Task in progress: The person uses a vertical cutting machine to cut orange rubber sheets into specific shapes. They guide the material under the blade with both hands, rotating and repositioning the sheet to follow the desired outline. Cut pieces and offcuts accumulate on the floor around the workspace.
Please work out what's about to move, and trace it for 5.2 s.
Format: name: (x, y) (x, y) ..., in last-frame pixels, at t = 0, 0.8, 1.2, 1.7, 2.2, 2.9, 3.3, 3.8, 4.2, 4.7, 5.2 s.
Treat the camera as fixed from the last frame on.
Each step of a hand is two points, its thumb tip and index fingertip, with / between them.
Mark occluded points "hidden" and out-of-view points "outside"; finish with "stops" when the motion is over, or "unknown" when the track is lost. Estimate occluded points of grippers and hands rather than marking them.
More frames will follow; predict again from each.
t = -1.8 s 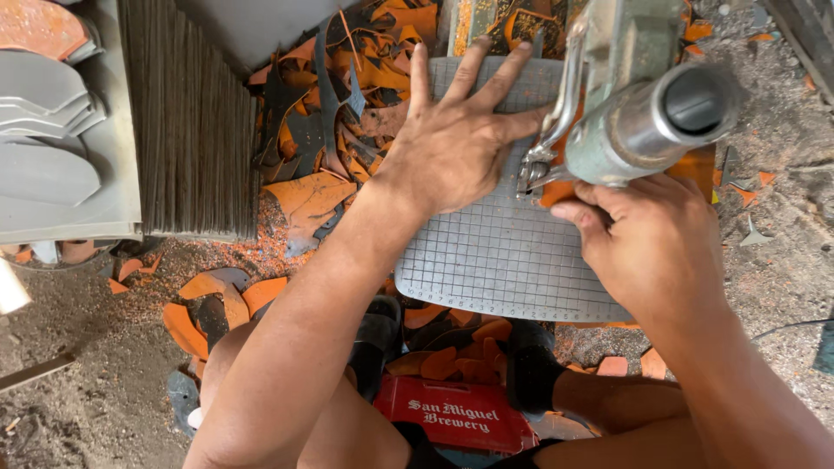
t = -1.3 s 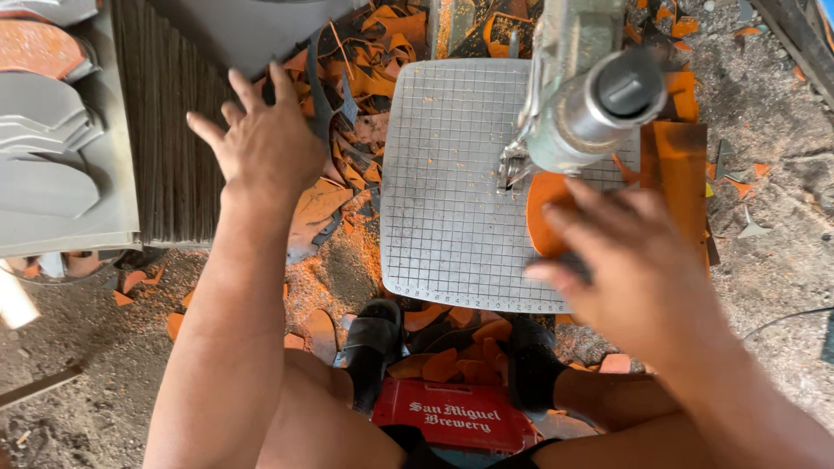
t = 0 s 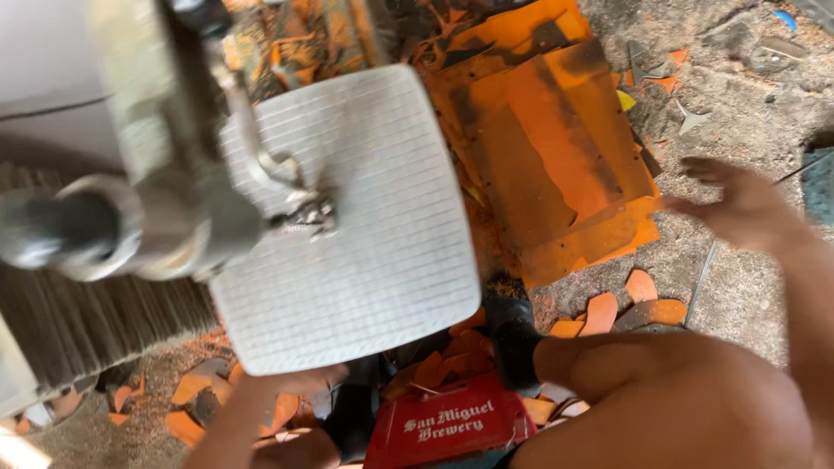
long orange rubber strip: (560, 137) (574, 186) (536, 272) (417, 324) (367, 296) (336, 221) (290, 228) (294, 203) (289, 202) (292, 225) (310, 271)
left hand: (343, 367)/(326, 361) (540, 268)/(540, 268) (416, 403)/(412, 379) (322, 396)/(324, 387) (267, 378)/(262, 359) (204, 234)/(192, 206) (422, 261)/(417, 187) (426, 239)/(421, 176) (430, 231)/(426, 178) (433, 233)/(428, 178) (444, 236)/(422, 187)
right hand: (654, 220)/(686, 171) (576, 264)/(565, 260) (642, 220)/(633, 226) (530, 289)/(537, 280) (508, 240)/(513, 219) (421, 328)/(452, 248) (437, 317)/(458, 235) (427, 323)/(463, 240) (420, 321)/(457, 235) (424, 321)/(457, 234) (441, 325)/(465, 238)

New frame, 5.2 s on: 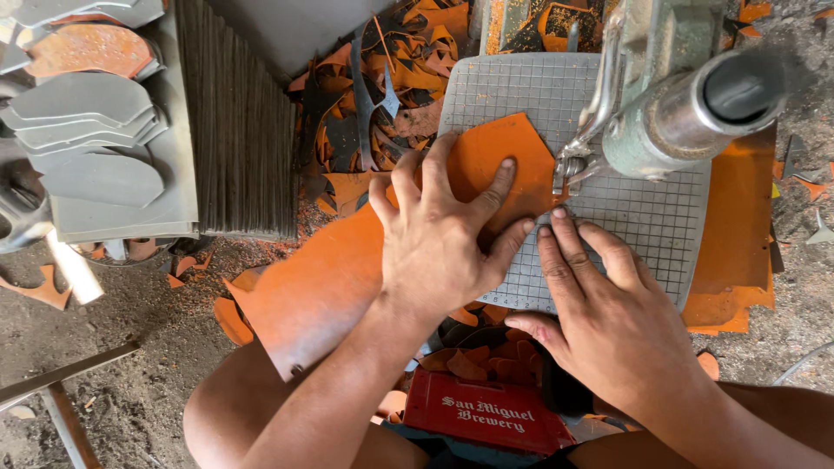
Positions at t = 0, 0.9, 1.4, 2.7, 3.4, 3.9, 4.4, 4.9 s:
long orange rubber strip: (371, 254) (400, 308) (448, 270) (625, 304) (633, 298) (637, 286) (639, 270) (657, 247)
left hand: (528, 228)/(507, 171) (551, 228)/(501, 166) (511, 301)/(478, 224) (493, 291)/(500, 231) (504, 288)/(515, 221) (511, 276)/(515, 216) (516, 271)/(516, 201) (520, 261)/(519, 189)
right hand: (514, 325)/(552, 233) (537, 326)/(567, 239) (548, 332)/(564, 244) (570, 335)/(585, 241) (558, 345)/(591, 262) (572, 327)/(596, 251) (572, 315)/(594, 237) (586, 305)/(597, 220)

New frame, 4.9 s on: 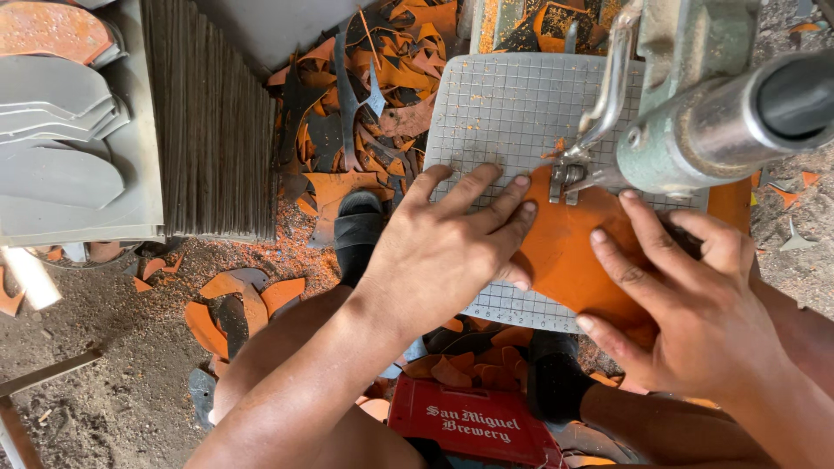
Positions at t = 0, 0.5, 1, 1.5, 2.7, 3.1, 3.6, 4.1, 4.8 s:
long orange rubber strip: (665, 274) (679, 243) (701, 239) (714, 229) (698, 149) (679, 114) (636, 86) (585, 67) (608, 64)
left hand: (522, 284)/(523, 207) (528, 272)/(521, 194) (534, 257)/(521, 180) (531, 244)/(517, 169) (518, 220)/(510, 164) (511, 224)/(503, 172) (518, 221)/(494, 177) (526, 221)/(490, 188) (484, 265)/(477, 240)
right hand: (587, 327)/(601, 241) (592, 303)/(598, 214) (597, 295)/(599, 207) (599, 279)/(601, 194) (630, 217)/(652, 171) (631, 196)/(651, 169) (644, 167)/(655, 129) (623, 141)/(641, 74) (612, 187)/(635, 86)

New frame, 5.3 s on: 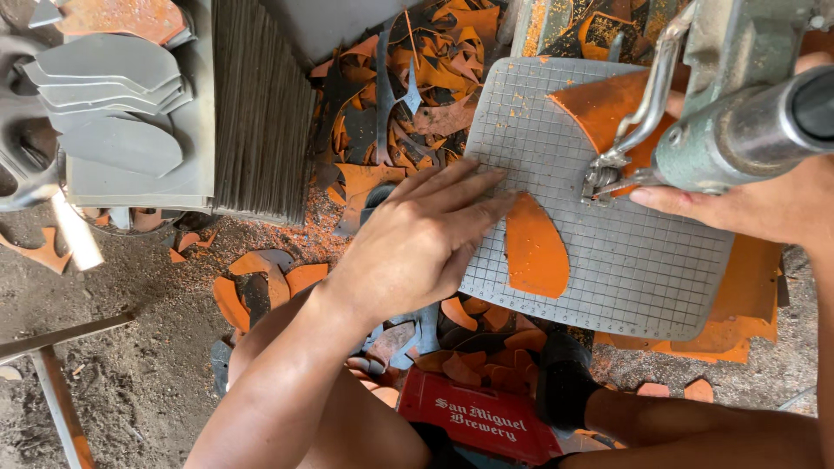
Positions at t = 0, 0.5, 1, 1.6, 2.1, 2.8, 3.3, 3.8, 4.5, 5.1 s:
long orange rubber strip: (658, 111) (726, 248) (732, 231) (718, 221) (731, 276) (724, 295) (692, 328) (663, 336) (595, 331) (490, 287)
left hand: (482, 239)/(505, 207) (544, 318)/(552, 268) (569, 311)/(563, 223) (569, 301)/(566, 218) (562, 291)/(551, 214) (558, 291)/(548, 213) (555, 294)/(548, 214) (555, 290)/(547, 212) (590, 364)/(555, 270) (551, 382)/(533, 261)
right hand: (641, 202)/(665, 109) (631, 295)/(671, 203) (621, 266)/(670, 197) (624, 255)/(650, 189) (614, 256)/(677, 211) (602, 264)/(679, 203) (605, 278)/(673, 205) (586, 271)/(664, 201) (611, 302)/(669, 267) (646, 324)/(626, 285)

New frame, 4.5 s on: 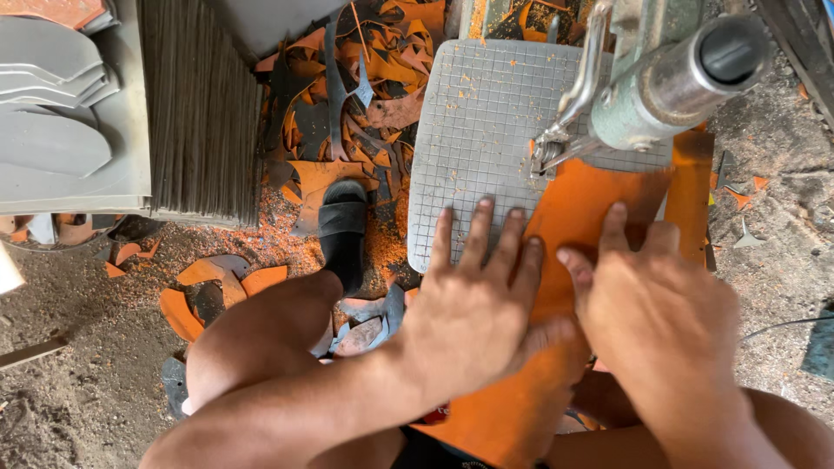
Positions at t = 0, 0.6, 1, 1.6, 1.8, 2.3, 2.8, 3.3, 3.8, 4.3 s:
long orange rubber strip: (560, 300) (459, 262) (457, 262) (457, 257) (457, 253) (451, 241) (446, 230) (446, 204) (445, 179) (444, 152)
left hand: (556, 330)/(521, 241) (519, 349)/(499, 232) (517, 321)/(510, 231) (521, 310)/(510, 224) (525, 307)/(512, 220) (522, 289)/(510, 205) (524, 276)/(511, 189) (519, 258)/(514, 171) (520, 251)/(521, 155) (515, 223)/(515, 149)
right hand: (575, 272)/(628, 237) (607, 291)/(588, 255) (610, 290)/(587, 255) (612, 282)/(588, 248) (610, 274)/(586, 243) (608, 265)/(588, 236) (603, 251)/(586, 220) (591, 242)/(580, 208) (590, 231)/(589, 195) (567, 220)/(580, 186)

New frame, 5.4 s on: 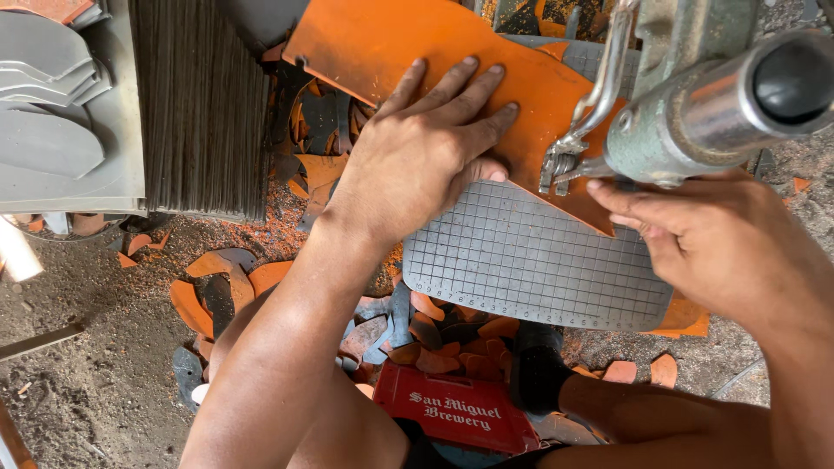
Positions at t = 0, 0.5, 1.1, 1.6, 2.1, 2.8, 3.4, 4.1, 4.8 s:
long orange rubber strip: (463, 85) (504, 57) (544, 51) (575, 37) (575, 36) (596, 50) (593, 53) (589, 58) (592, 48)
left hand: (502, 178)/(507, 105) (505, 156)/(506, 70) (516, 130)/(514, 44) (537, 120)/(524, 32) (541, 242)/(516, 202) (544, 245)/(542, 233) (535, 235)/(528, 228) (529, 214)/(518, 208) (532, 195)/(516, 185)
right hand: (624, 215)/(592, 189) (638, 206)/(608, 182) (629, 212)/(603, 173) (595, 219)/(597, 195) (574, 226)/(599, 169) (607, 228)/(608, 201) (578, 233)/(597, 202) (573, 211)/(593, 187) (575, 195)/(596, 175)

